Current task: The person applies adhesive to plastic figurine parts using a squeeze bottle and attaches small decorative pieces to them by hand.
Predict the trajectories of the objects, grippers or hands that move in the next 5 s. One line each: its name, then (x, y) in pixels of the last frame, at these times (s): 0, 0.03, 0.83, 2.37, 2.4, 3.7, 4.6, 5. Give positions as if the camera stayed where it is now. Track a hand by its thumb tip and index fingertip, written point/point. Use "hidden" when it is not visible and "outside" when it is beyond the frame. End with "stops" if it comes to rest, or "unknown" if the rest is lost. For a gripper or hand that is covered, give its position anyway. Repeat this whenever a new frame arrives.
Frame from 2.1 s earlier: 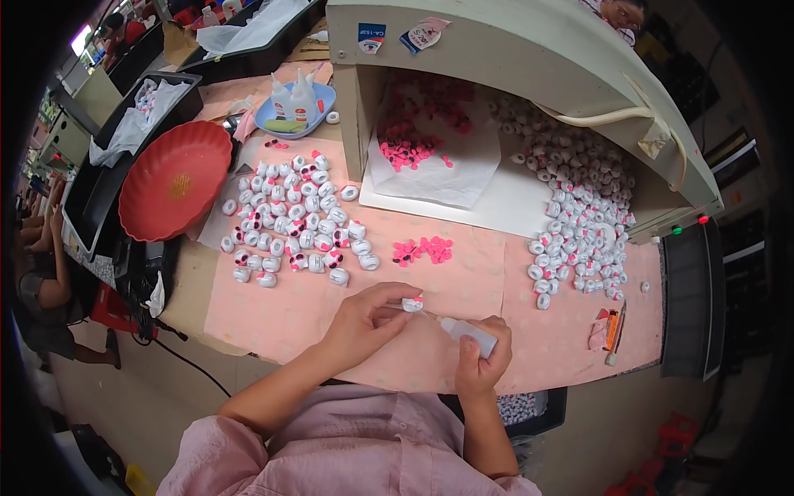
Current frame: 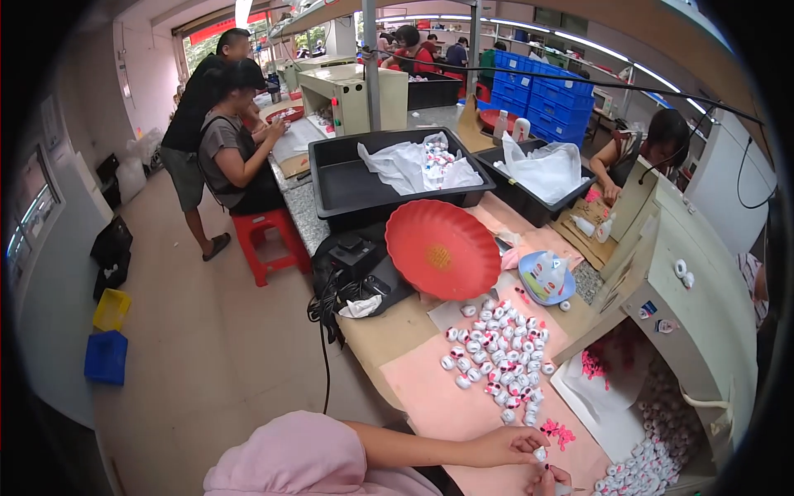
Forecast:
translucent glue squeeze bottle: (562, 489) (561, 491) (545, 483) outside outside (561, 484) (547, 484) (544, 484)
white figurine head with pink bow: (540, 454) (541, 455) (533, 457) (528, 404) stops
tiny pink sunglasses piece: (546, 466) (547, 467) (527, 463) hidden hidden hidden hidden hidden
left hand: (534, 461)/(552, 442) (534, 462)/(553, 444) (521, 462)/(543, 452) (561, 451)/(582, 445) (575, 462)/(592, 456) (519, 455)/(537, 443) (513, 453)/(531, 439) (511, 453)/(532, 439)
right hand: (547, 472)/(549, 467) (548, 474)/(550, 468) (528, 470)/(530, 470) outside outside (574, 488)/(559, 484) (552, 484)/(549, 484) (546, 482)/(548, 483)

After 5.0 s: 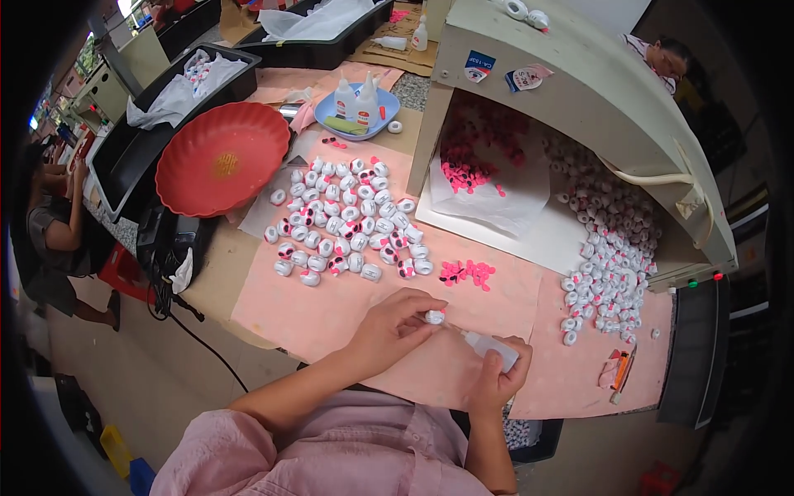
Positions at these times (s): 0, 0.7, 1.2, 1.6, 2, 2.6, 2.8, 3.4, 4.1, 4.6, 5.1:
translucent glue squeeze bottle: (491, 350) (486, 352) (489, 350) (491, 349) (489, 350) (497, 292) (500, 297) (516, 314) (490, 335) (484, 333) (472, 339)
white figurine head with pink bow: (434, 316) (433, 317) (431, 315) (430, 316) (431, 314) (430, 307) (433, 308) (455, 305) (442, 316) (442, 323) (439, 323)
tiny pink sunglasses piece: hidden hidden hidden hidden hidden hidden (480, 288) (468, 305) (451, 327) (443, 329) (444, 329)
left hand: (429, 330)/(443, 304) (428, 330)/(444, 304) (424, 327)/(436, 305) (424, 329)/(436, 306) (424, 327)/(436, 305) (427, 322)/(435, 296) (427, 321)/(437, 295) (447, 321)/(450, 288) (433, 328)/(446, 302) (432, 332)/(450, 308) (427, 329)/(441, 311)

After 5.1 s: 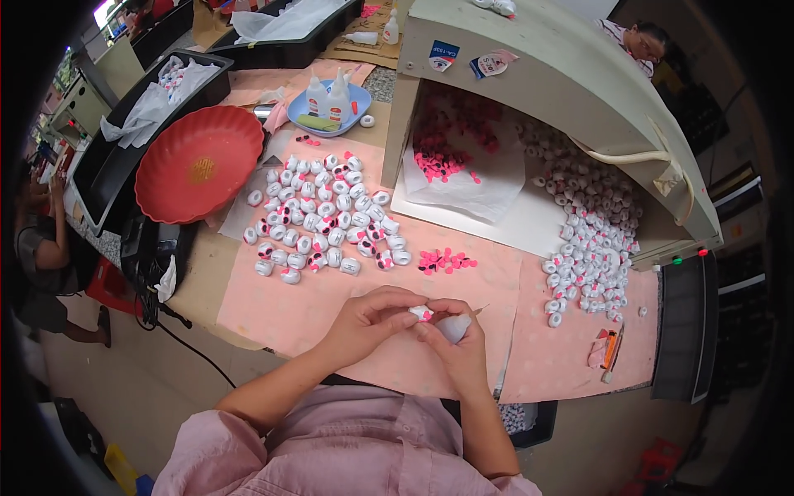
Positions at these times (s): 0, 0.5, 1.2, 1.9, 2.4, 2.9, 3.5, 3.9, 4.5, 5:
translucent glue squeeze bottle: (454, 326) (454, 325) (568, 353) (486, 341) (479, 340) (479, 343) (481, 342) (481, 341) (456, 280) (480, 320)
white figurine head with pink bow: (421, 312) (416, 313) (363, 265) stops
tiny pink sunglasses piece: hidden hidden hidden hidden hidden hidden hidden hidden (431, 273) (436, 311)
left hand: (409, 319)/(422, 300) (408, 322)/(418, 303) (547, 316)/(557, 303) (424, 316)/(431, 291) (425, 316)/(428, 295) (423, 317)/(429, 297) (421, 320)/(426, 297) (419, 316)/(424, 293) (417, 308)/(422, 279) (419, 313)/(427, 287)
right hand: (419, 325)/(431, 308) (419, 328)/(424, 313) (552, 352)/(562, 340) (491, 338)/(496, 333) (476, 341)/(484, 333) (469, 343)/(482, 334) (475, 341)/(485, 334) (478, 339)/(485, 335) (453, 276)/(461, 266) (445, 316)/(445, 311)

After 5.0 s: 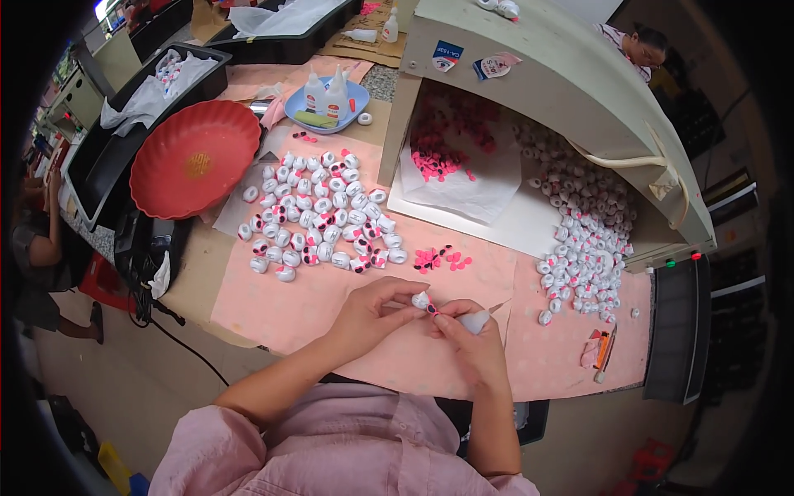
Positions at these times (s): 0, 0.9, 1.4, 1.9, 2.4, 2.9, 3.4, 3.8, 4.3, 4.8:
translucent glue squeeze bottle: (475, 320) (459, 321) (486, 327) (549, 358) (526, 341) (481, 337) stops
white figurine head with pink bow: (421, 300) (426, 308) (404, 291) (382, 274) stops
white figurine head with pink bow: hidden hidden hidden hidden (454, 303) (424, 299) stops
left hand: (415, 312)/(423, 287) (415, 314)/(426, 296) (399, 301)/(408, 285) (538, 323)/(542, 312) (464, 322)/(473, 300) (425, 308)/(428, 291) (424, 313)/(430, 294) stops
right hand: (441, 315)/(441, 310) (427, 316)/(436, 307) (460, 317)/(461, 302) (532, 352)/(539, 345) (532, 342)/(524, 337) (479, 336)/(486, 330) stops

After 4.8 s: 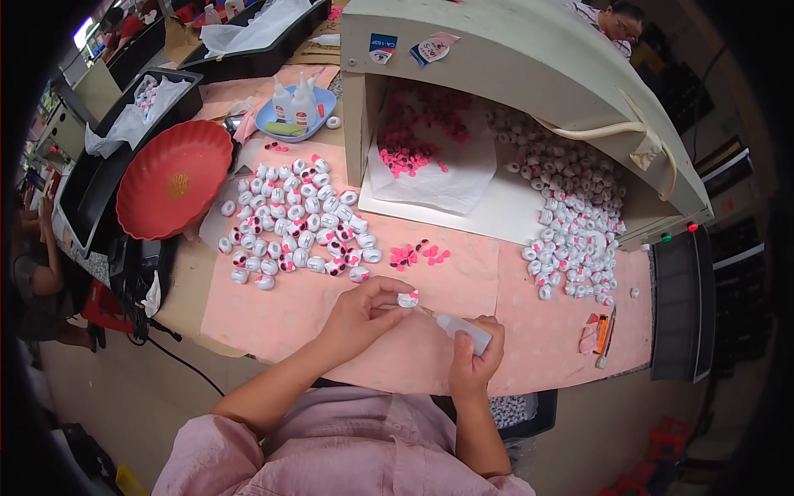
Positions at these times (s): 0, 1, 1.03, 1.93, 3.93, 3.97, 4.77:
translucent glue squeeze bottle: (464, 332) (451, 262) (451, 261) (459, 310) (544, 328) (543, 327) (474, 318)
white figurine head with pink bow: (407, 299) (403, 294) (404, 294) (414, 305) (360, 277) stops
tiny pink sunglasses piece: hidden (427, 255) (427, 255) (420, 313) hidden hidden hidden
left hand: (402, 313)/(406, 290) (402, 308)/(406, 278) (403, 309)/(408, 278) (406, 316)/(417, 290) (525, 277)/(537, 266) (523, 278)/(536, 266) (399, 307)/(403, 282)
right hand: (460, 331)/(469, 326) (442, 262)/(447, 254) (444, 263)/(449, 255) (428, 317)/(431, 314) (528, 329)/(533, 312) (532, 327)/(532, 312) (474, 319)/(475, 314)

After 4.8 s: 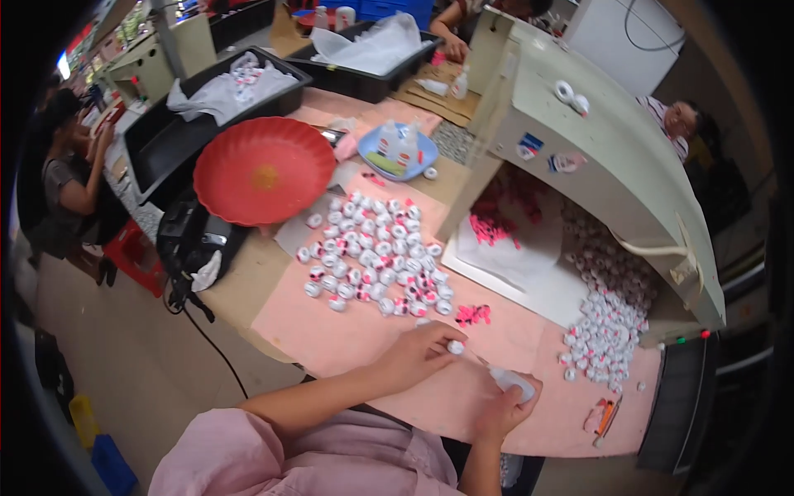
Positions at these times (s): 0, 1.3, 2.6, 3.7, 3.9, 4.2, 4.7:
translucent glue squeeze bottle: (512, 383) (497, 389) (511, 362) (501, 383) (497, 381) (497, 376) (490, 378)
right hand: (512, 384)/(514, 380) (494, 386)/(499, 385) (505, 358)/(511, 361) (475, 371)/(475, 368) (471, 371)/(472, 368) (469, 370)/(479, 366) (460, 367)/(470, 356)

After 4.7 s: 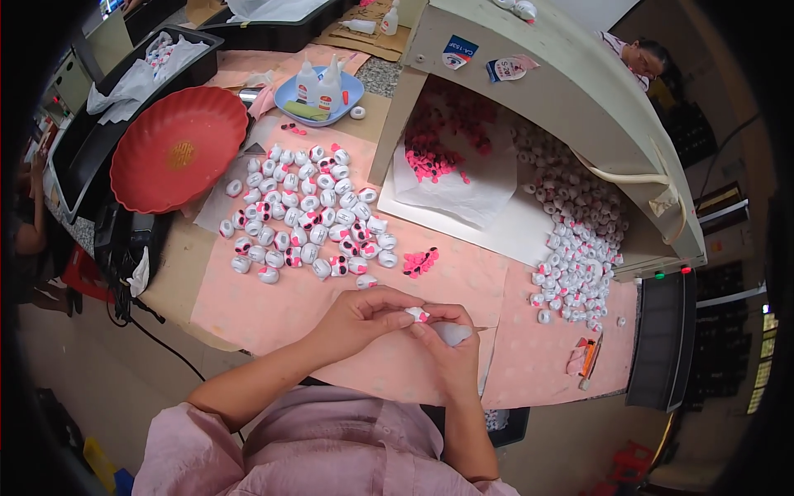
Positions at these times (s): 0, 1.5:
translucent glue squeeze bottle: (453, 332) (504, 338)
white figurine head with pink bow: (417, 315) (387, 280)
left hand: (406, 318)/(419, 301) (431, 325)/(441, 303)
right hand: (416, 324)/(426, 309) (510, 341)/(497, 337)

